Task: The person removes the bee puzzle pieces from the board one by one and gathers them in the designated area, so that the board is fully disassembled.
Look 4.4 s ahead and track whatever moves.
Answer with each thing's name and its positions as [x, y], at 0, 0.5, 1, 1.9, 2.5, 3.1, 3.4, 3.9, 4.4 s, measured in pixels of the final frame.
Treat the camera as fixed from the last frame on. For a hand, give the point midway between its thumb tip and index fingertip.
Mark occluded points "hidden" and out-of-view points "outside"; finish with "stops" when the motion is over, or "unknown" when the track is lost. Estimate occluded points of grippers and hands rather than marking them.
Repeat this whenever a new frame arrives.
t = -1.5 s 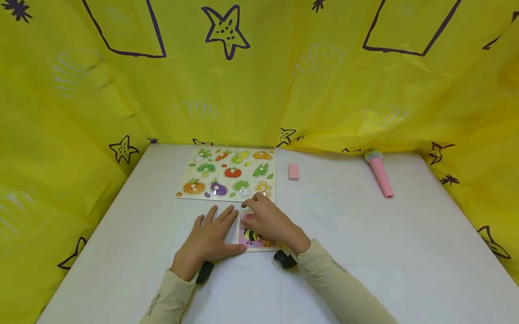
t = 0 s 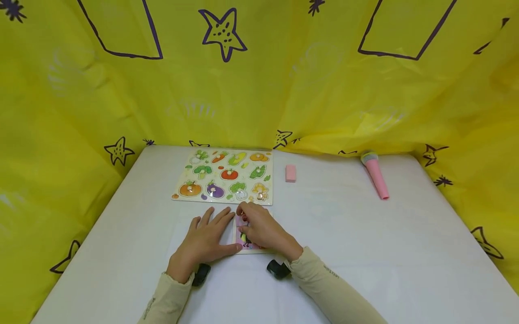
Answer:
pink corner puzzle piece: [242, 220] [241, 217] [271, 212] [322, 207] [322, 207] [321, 207] [322, 207] [322, 208] hidden
right hand: [241, 221] [245, 215] [276, 209] [329, 203] [328, 203] [327, 204] [327, 205] [328, 208] [314, 204]

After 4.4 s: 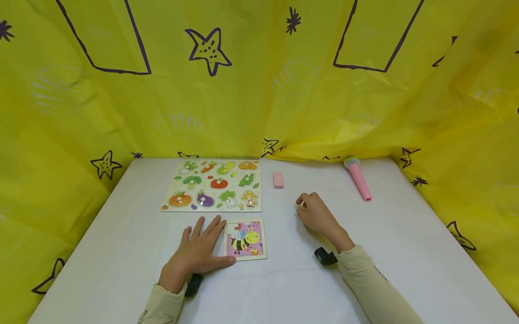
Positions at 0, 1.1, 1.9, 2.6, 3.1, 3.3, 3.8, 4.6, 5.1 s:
pink puzzle piece with red marks: [243, 226] [243, 226] [241, 227] [243, 226] [241, 227] [241, 226] [257, 220] [300, 211] [322, 208]
right hand: [302, 208] [239, 229] [240, 233] [242, 230] [239, 229] [239, 226] [261, 220] [306, 209] [328, 206]

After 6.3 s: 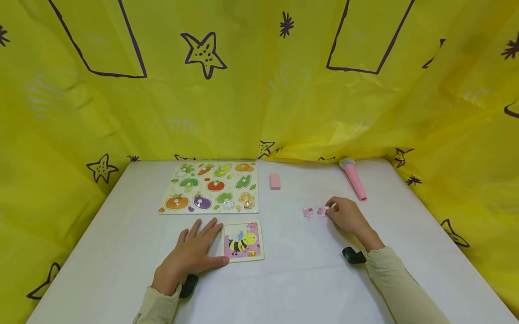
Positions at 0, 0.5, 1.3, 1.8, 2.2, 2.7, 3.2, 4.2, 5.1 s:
pink puzzle piece with yellow tab: [252, 228] [252, 228] [252, 228] [252, 228] [251, 229] [253, 230] [253, 229] [259, 223] [302, 207]
right hand: [331, 210] [331, 210] [281, 215] [255, 231] [253, 235] [253, 236] [252, 231] [261, 222] [307, 204]

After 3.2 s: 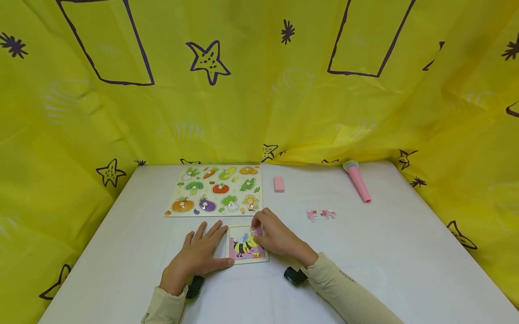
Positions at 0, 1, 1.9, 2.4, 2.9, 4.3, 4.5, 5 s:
pink puzzle piece with yellow tab: [257, 231] [263, 225] [305, 209] [333, 203] [347, 210] stops
right hand: [257, 234] [265, 224] [310, 206] [337, 200] [352, 209] [311, 208] [292, 211] [257, 226]

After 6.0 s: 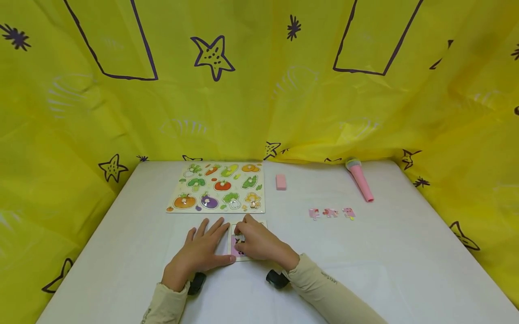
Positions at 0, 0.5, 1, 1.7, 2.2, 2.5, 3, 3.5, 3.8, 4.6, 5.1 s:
pink bee tail puzzle piece: [236, 240] [237, 241] [236, 240] [236, 240] [238, 239] [245, 236] [263, 233] [283, 228] [295, 226] [316, 220] [317, 226]
right hand: [240, 243] [241, 244] [240, 242] [240, 237] [242, 237] [247, 235] [266, 231] [290, 226] [301, 224] [326, 218] [326, 225]

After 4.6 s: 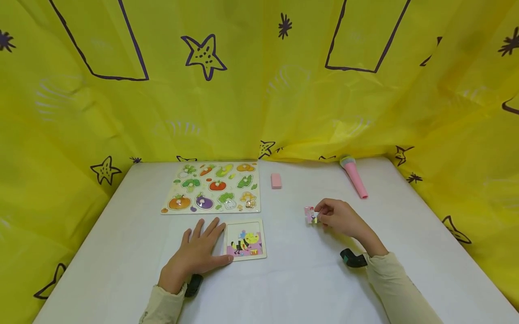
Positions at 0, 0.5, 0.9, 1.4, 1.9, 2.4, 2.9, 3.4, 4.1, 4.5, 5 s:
striped bee body puzzle piece: [242, 239] [242, 239] [242, 239] [242, 239] [242, 239] [242, 239] [243, 238] [243, 238] [244, 239] [258, 232] [298, 225]
right hand: [321, 216] [321, 222] [323, 223] [301, 219] [262, 230] [247, 237] [246, 242] [246, 240] [248, 232] [263, 226] [302, 220]

